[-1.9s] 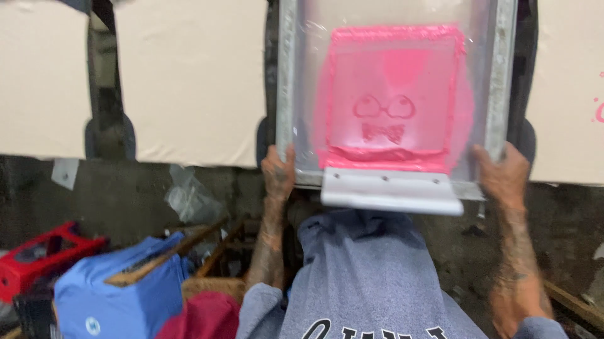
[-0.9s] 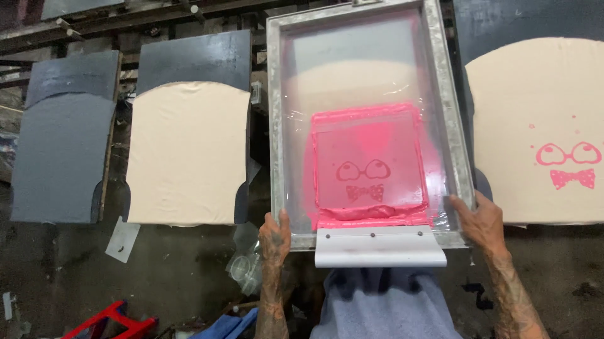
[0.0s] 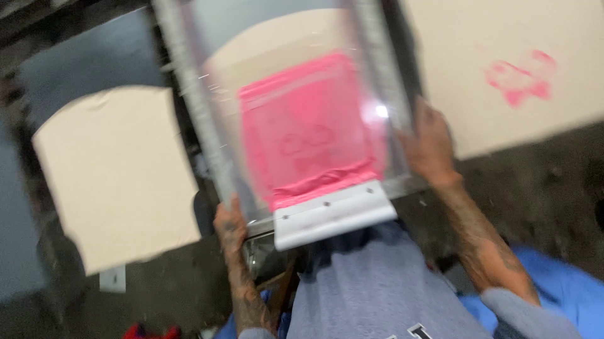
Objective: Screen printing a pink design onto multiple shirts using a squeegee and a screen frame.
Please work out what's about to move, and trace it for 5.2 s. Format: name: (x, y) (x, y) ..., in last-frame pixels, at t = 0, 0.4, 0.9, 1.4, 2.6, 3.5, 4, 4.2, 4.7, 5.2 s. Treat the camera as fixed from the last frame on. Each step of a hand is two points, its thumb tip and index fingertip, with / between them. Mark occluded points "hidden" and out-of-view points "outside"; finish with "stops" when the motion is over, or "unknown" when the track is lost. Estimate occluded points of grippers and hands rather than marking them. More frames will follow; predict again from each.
aluminium screen printing frame with pink stencil: (294, 92) (277, 83) (312, 97) stops
squeegee with silver handle: (333, 215) (328, 207) (320, 172) (309, 168) (297, 152) (287, 105) (272, 54) (277, 62) (300, 151) (273, 61)
left hand: (234, 196)/(235, 204) (234, 190)/(233, 207) (238, 179)/(213, 172) (271, 174)/(272, 170) (271, 156)/(272, 156) (253, 119)/(259, 112) (246, 74)/(240, 54) (246, 81)/(245, 58) (268, 168)/(272, 149) (245, 78)/(242, 58)
right hand: (389, 128)/(404, 115) (367, 204)/(350, 193) (344, 175)/(341, 167) (337, 155)/(341, 159) (318, 143)/(313, 143) (320, 101)/(311, 95) (304, 52)/(302, 45) (310, 61)/(308, 55) (330, 158)/(321, 141) (299, 48)/(302, 47)

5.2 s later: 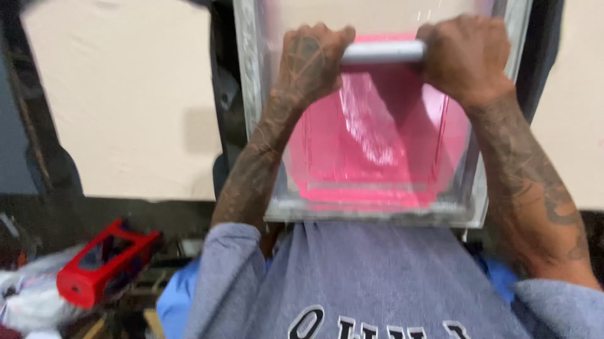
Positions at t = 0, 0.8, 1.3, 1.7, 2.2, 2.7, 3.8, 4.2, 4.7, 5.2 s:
aluminium screen printing frame with pink stencil: (379, 71) (379, 71) (379, 71) (379, 71) (379, 71) (379, 71) (396, 62) (380, 63) (376, 57) (377, 59)
squeegee with silver handle: (382, 53) (369, 199) (372, 201) (374, 229) (365, 256) (370, 259) (370, 240) (384, 253) (381, 242) (389, 243)
left hand: (333, 62)/(343, 35) (329, 203)/(338, 190) (334, 200)/(338, 193) (338, 220)/(335, 221) (327, 251)/(333, 252) (293, 247)/(287, 236) (245, 196)/(243, 189) (266, 212)/(263, 214) (262, 192)/(261, 205) (269, 184)/(266, 191)
right hand: (427, 47)/(431, 46) (406, 213)/(403, 199) (408, 219)/(396, 196) (394, 226)/(401, 218) (396, 260)/(387, 252) (439, 257)/(447, 239) (471, 182)/(473, 188) (508, 208)/(508, 223) (513, 175)/(497, 176) (524, 178)/(515, 164)

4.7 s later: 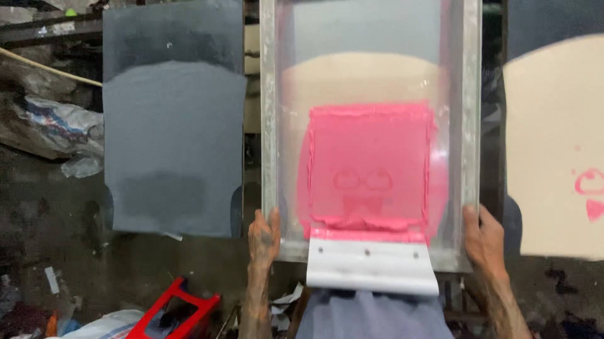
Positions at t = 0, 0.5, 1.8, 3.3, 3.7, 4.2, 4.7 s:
squeegee with silver handle: (370, 266) (376, 265) (368, 234) (364, 153) (366, 173) (361, 100) (365, 190)
left hand: (273, 210)/(271, 225) (280, 204)/(276, 214) (329, 233)/(338, 213) (330, 153)/(329, 145) (326, 183)/(330, 173) (322, 108)/(324, 97) (326, 181)/(328, 183)
right hand: (470, 207)/(462, 212) (473, 206)/(472, 201) (406, 240)/(398, 236) (402, 154)/(402, 155) (405, 184)/(400, 173) (400, 105)/(400, 98) (395, 186)/(398, 187)

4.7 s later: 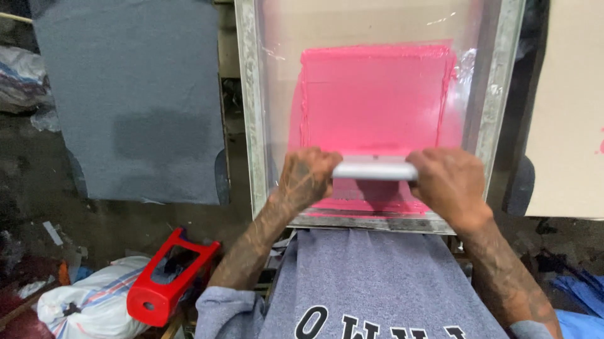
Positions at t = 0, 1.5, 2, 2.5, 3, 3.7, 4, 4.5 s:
squeegee with silver handle: (375, 168) (369, 137) (366, 123) (365, 210) (368, 217) (363, 257) (362, 251) (382, 252)
left hand: (329, 162)/(332, 165) (318, 140)/(324, 136) (322, 120)/(324, 117) (315, 218)/(327, 204) (321, 226)/(326, 219) (324, 252)/(330, 252) (326, 248)/(329, 248) (354, 284)/(348, 244)
right hand: (412, 166)/(416, 167) (415, 132)/(422, 137) (408, 115)/(413, 119) (399, 221)/(403, 213) (404, 231)/(408, 218) (402, 262)/(392, 258) (404, 259)/(391, 244) (417, 278)/(403, 247)

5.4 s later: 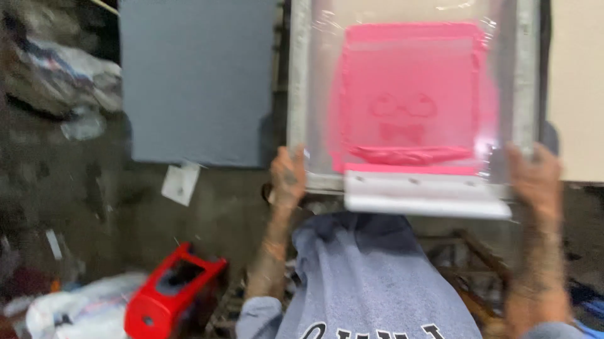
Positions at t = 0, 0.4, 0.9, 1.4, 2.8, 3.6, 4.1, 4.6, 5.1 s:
aluminium screen printing frame with pink stencil: (415, 57) (423, 1) (234, 14) (228, 6) (215, 3) stops
squeegee with silver handle: (423, 194) (362, 209) (197, 139) (192, 127) (161, 78) (186, 86) (192, 79) (192, 66) outside
left hand: (304, 147)/(299, 158) (186, 128)/(201, 136) (87, 105)/(102, 124) (89, 90)/(104, 112) (127, 89)/(121, 50) (156, 88)/(152, 76) (163, 87)/(165, 67) (168, 68)/(166, 51) outside
right hand: (520, 151)/(526, 167) (494, 195)/(500, 185) (263, 69)/(287, 87) (270, 47)/(287, 59) (201, 96)/(196, 83) (217, 95)/(216, 88) (218, 85)/(222, 75) (217, 69)/(217, 65) outside

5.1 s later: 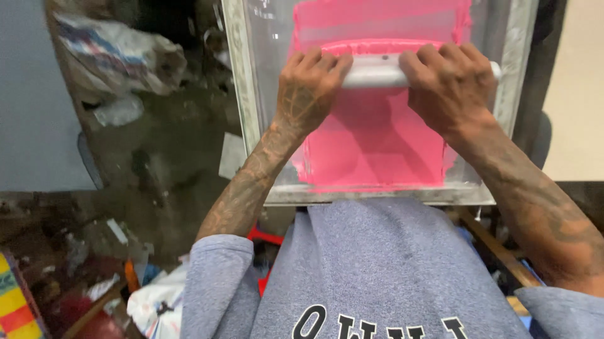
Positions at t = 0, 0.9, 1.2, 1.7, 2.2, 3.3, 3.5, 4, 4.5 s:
squeegee with silver handle: (396, 73) (394, 72) (399, 21) (382, 152) outside outside (380, 87) (373, 158) (373, 172)
left hand: (338, 64)/(341, 62) (325, 110)/(332, 84) (335, 53)/(337, 20) (319, 166)/(324, 156) (328, 16)/outside (323, 46)/(323, 5) (321, 120)/(324, 90) (323, 162)/(327, 156) (326, 166)/(329, 164)
right hand: (425, 66)/(419, 74) (429, 84)/(429, 74) (417, 37)/(432, 20) (401, 145)/(409, 152) outside (397, 15)/(407, 0) (396, 99)/(402, 82) (387, 164)/(392, 157) (395, 175)/(390, 167)

